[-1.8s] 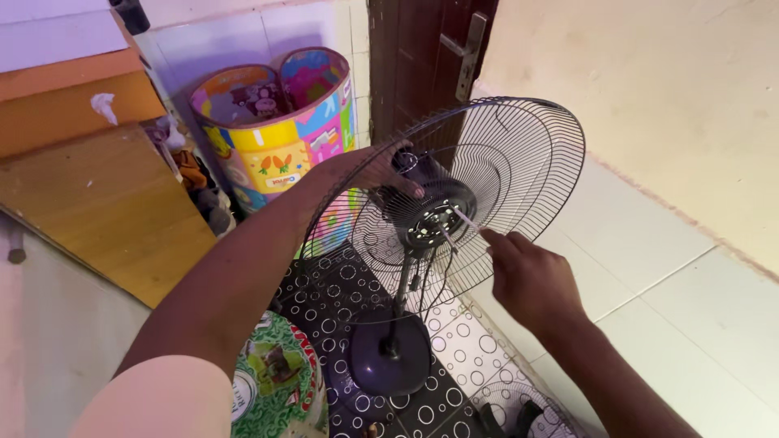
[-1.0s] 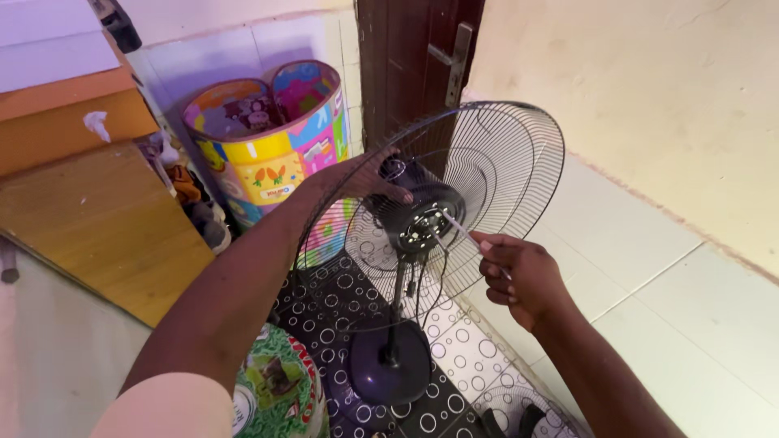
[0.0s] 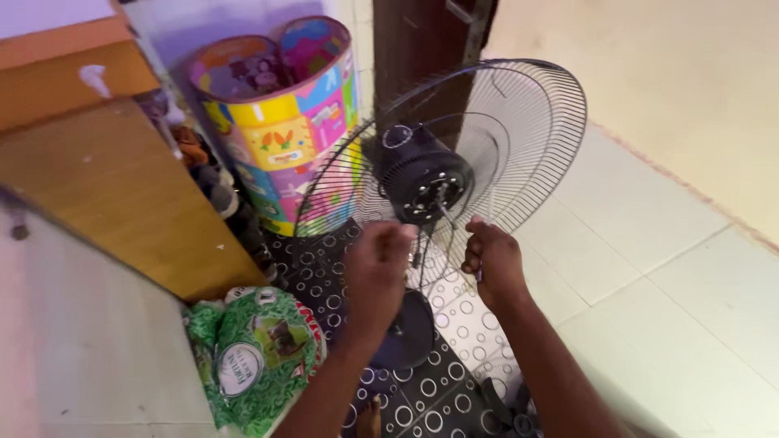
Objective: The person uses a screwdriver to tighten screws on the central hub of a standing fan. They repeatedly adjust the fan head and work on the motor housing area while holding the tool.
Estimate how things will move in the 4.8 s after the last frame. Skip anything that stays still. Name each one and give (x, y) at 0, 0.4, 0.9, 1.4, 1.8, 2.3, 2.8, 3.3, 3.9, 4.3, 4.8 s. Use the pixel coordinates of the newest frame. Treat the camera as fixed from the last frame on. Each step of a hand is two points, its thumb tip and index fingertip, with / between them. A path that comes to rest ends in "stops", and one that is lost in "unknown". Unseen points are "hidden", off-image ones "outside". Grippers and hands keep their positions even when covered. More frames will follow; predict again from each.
slim screwdriver: (487, 231) (466, 232) (459, 232) (456, 235) (466, 234) (490, 249) (497, 275) (487, 351) (482, 390) (492, 379) hidden
left hand: (405, 232)/(399, 235) (440, 196)/(444, 220) (432, 200)/(440, 218) (434, 198)/(440, 220) (426, 197)/(438, 212) (430, 203)/(437, 218) (432, 222)/(434, 237) (417, 319)/(419, 328) (418, 355)/(420, 363) (393, 313)/(390, 310) (427, 233)/(427, 217)
right hand: (476, 220)/(467, 233) (461, 200)/(452, 210) (447, 197)/(444, 211) (450, 197)/(446, 212) (462, 204)/(455, 217) (479, 231)/(469, 236) (486, 258)/(478, 260) (481, 326)/(473, 325) (474, 376)/(471, 381) (472, 371)/(468, 377) unknown

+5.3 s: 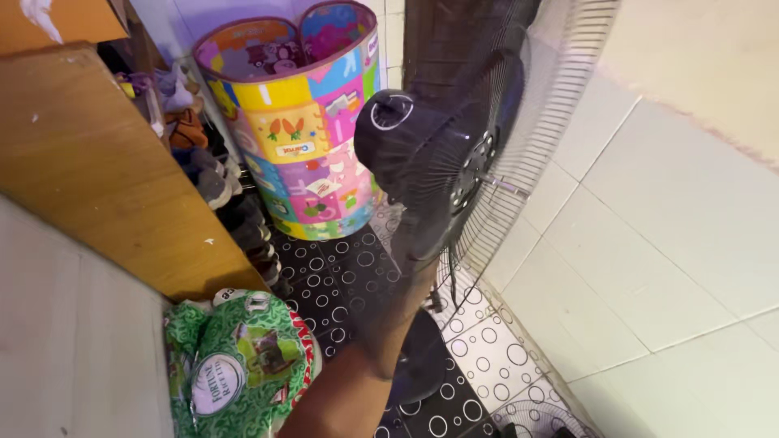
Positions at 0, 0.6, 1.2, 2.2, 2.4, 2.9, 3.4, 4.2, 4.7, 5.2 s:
black standing fan: (432, 156) (457, 156) (445, 156) (453, 119) (453, 119) (461, 155) (450, 155) (448, 119) stops
slim screwdriver: hidden hidden (560, 224) (574, 362) (480, 423) (460, 355) (434, 349) (463, 251) stops
left hand: (433, 217)/(426, 209) (445, 230)/(428, 222) (444, 253)/(419, 221) (426, 298)/(426, 295) (413, 238)/(414, 235) (417, 241)/(418, 253) (416, 238)/(416, 251) (417, 234)/(422, 235) (415, 234)/(419, 232) (416, 233)/(416, 232)

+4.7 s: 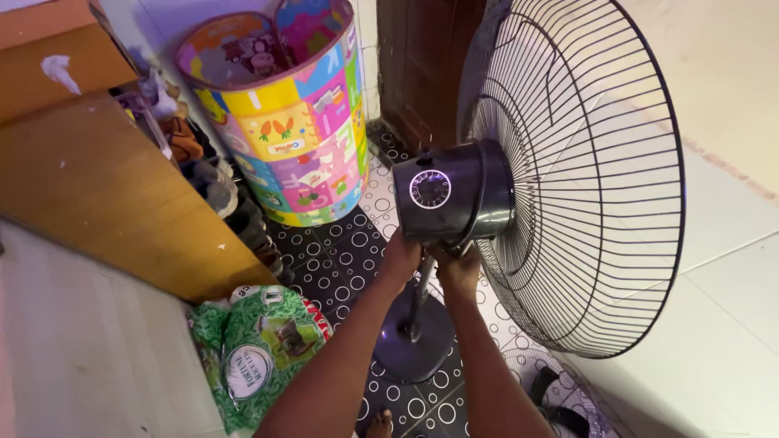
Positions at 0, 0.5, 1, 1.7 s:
left hand: (420, 231)/(422, 228) (420, 229)/(419, 227) (421, 231)/(422, 225) (419, 239)/(418, 245)

